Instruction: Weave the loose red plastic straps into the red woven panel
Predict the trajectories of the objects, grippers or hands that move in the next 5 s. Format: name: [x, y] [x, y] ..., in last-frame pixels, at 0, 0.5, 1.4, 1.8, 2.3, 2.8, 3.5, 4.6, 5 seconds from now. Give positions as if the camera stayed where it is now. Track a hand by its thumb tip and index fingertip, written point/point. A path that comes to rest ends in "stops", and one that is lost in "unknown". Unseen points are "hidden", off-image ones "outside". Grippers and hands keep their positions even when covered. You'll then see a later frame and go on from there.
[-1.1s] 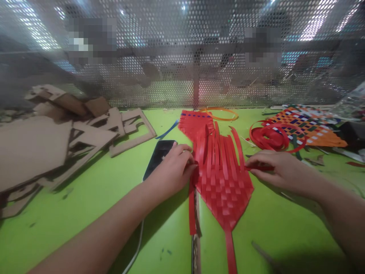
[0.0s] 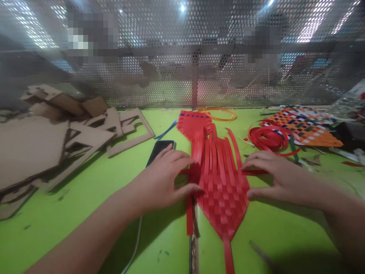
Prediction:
left hand: [200, 188]/[197, 165] [219, 240]/[216, 177] [220, 206]/[211, 179] [217, 200]/[209, 182] [217, 200]/[205, 183] [217, 200]/[201, 185] [208, 213]/[193, 189] [203, 209]/[190, 191] [209, 198]/[198, 183]
right hand: [248, 194]/[242, 173] [233, 208]/[227, 173] [231, 203]/[226, 178] [231, 202]/[227, 179] [232, 202]/[229, 181] [231, 203]/[229, 183] [232, 204]/[229, 189] [232, 204]/[226, 189] [232, 204]/[225, 178]

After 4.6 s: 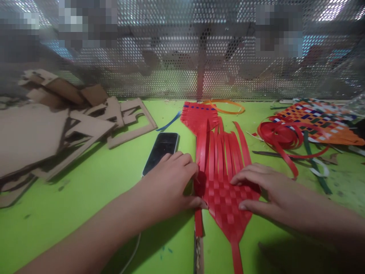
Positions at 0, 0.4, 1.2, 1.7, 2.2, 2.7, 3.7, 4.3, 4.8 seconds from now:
left hand: [207, 206]/[193, 186] [215, 195]/[202, 178] [212, 194]/[201, 178] [212, 196]/[204, 179] [212, 192]/[206, 178] [182, 152]/[169, 143] [234, 208]/[221, 185] [227, 198]/[218, 180] [226, 199]/[215, 181]
right hand: [238, 201]/[232, 186] [238, 202]/[231, 175] [239, 200]/[235, 177] [239, 199]/[233, 177] [239, 200]/[234, 178] [238, 200]/[235, 178] [238, 200]/[234, 179] [237, 199]/[234, 178] [240, 200]/[244, 181]

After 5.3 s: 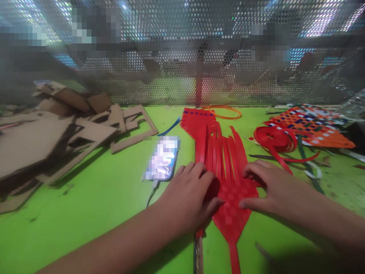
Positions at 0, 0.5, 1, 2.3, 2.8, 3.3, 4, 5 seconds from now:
red woven panel with loose strap ends: [229, 194] [229, 194] [231, 196] [228, 191] [244, 135] [226, 144] [233, 185] [230, 196]
left hand: [221, 201]/[213, 186] [220, 190]/[214, 183] [203, 169]/[206, 169] [232, 147]/[233, 139] [215, 111]/[224, 104] [196, 127]/[206, 112] [205, 176]/[207, 170] [205, 147]/[202, 155]
right hand: [239, 200]/[243, 178] [238, 202]/[244, 179] [278, 169]/[271, 164] [299, 137]/[246, 105] [257, 147]/[242, 154] [256, 170]/[244, 177] [254, 182]/[256, 188] [233, 136]/[232, 136]

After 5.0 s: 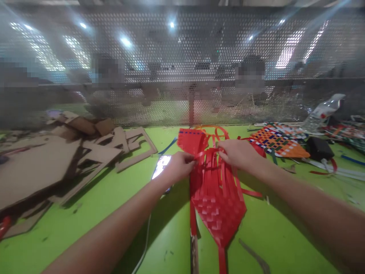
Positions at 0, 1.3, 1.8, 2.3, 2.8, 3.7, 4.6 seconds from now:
thin red-orange plastic strip: [206, 151] [189, 122] [192, 123] [205, 136] [212, 145] [208, 148] [209, 147]
left hand: [197, 162]/[196, 169] [177, 144]/[180, 155] [178, 147]/[179, 161] [185, 153]/[184, 157] [191, 165]/[192, 169] [194, 164]/[198, 155] [198, 161]/[201, 155]
right hand: [220, 152]/[219, 151] [204, 106]/[203, 107] [206, 121]/[201, 114] [221, 130]/[216, 130] [247, 138]/[245, 134] [216, 175]/[211, 171] [216, 181]/[209, 181]

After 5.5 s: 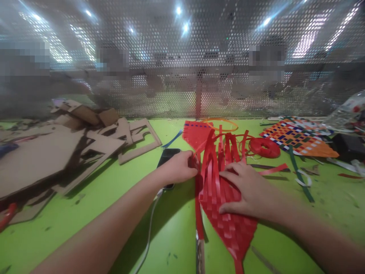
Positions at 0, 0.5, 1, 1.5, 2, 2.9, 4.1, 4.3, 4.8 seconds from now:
red woven panel with loose strap ends: [228, 205] [228, 205] [228, 204] [228, 203] [228, 203] [228, 203] [234, 202] [235, 203] [232, 205]
thin red-orange plastic strip: [208, 140] [208, 141] [208, 142] [209, 142] [208, 144] [212, 144] [267, 157] [255, 137] [247, 142]
left hand: [195, 172]/[196, 167] [196, 176]/[199, 169] [197, 177]/[200, 169] [198, 176]/[201, 169] [199, 179]/[200, 171] [205, 175]/[199, 155] [212, 206]/[212, 208] [213, 205]/[214, 206] [209, 205]/[212, 204]
right hand: [218, 210]/[218, 176] [217, 211]/[224, 186] [218, 208]/[223, 178] [220, 202]/[224, 178] [221, 203]/[223, 184] [222, 202]/[225, 187] [279, 144]/[275, 142] [269, 155]/[263, 153] [236, 203]/[233, 188]

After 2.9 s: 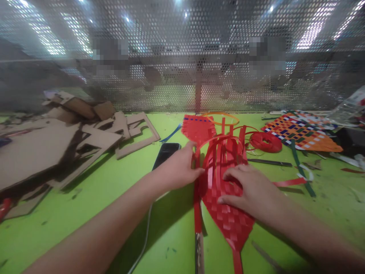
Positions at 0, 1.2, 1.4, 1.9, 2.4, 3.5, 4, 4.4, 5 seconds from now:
thin red-orange plastic strip: [212, 139] [270, 151] [257, 130] [248, 135] stops
left hand: [204, 170]/[198, 149] [212, 201]/[212, 202] [212, 199]/[213, 200] [209, 199]/[211, 198] [210, 200]/[203, 191] [203, 178]/[195, 185] [197, 184]/[197, 186] [209, 190]/[206, 184] [209, 188]/[202, 183]
right hand: [221, 197]/[225, 182] [284, 137]/[279, 135] [271, 149]/[265, 147] [236, 197]/[232, 183] [235, 195]/[230, 184] [233, 196]/[232, 189] [233, 194]/[231, 186] [232, 186]/[233, 183] [234, 185]/[230, 181]

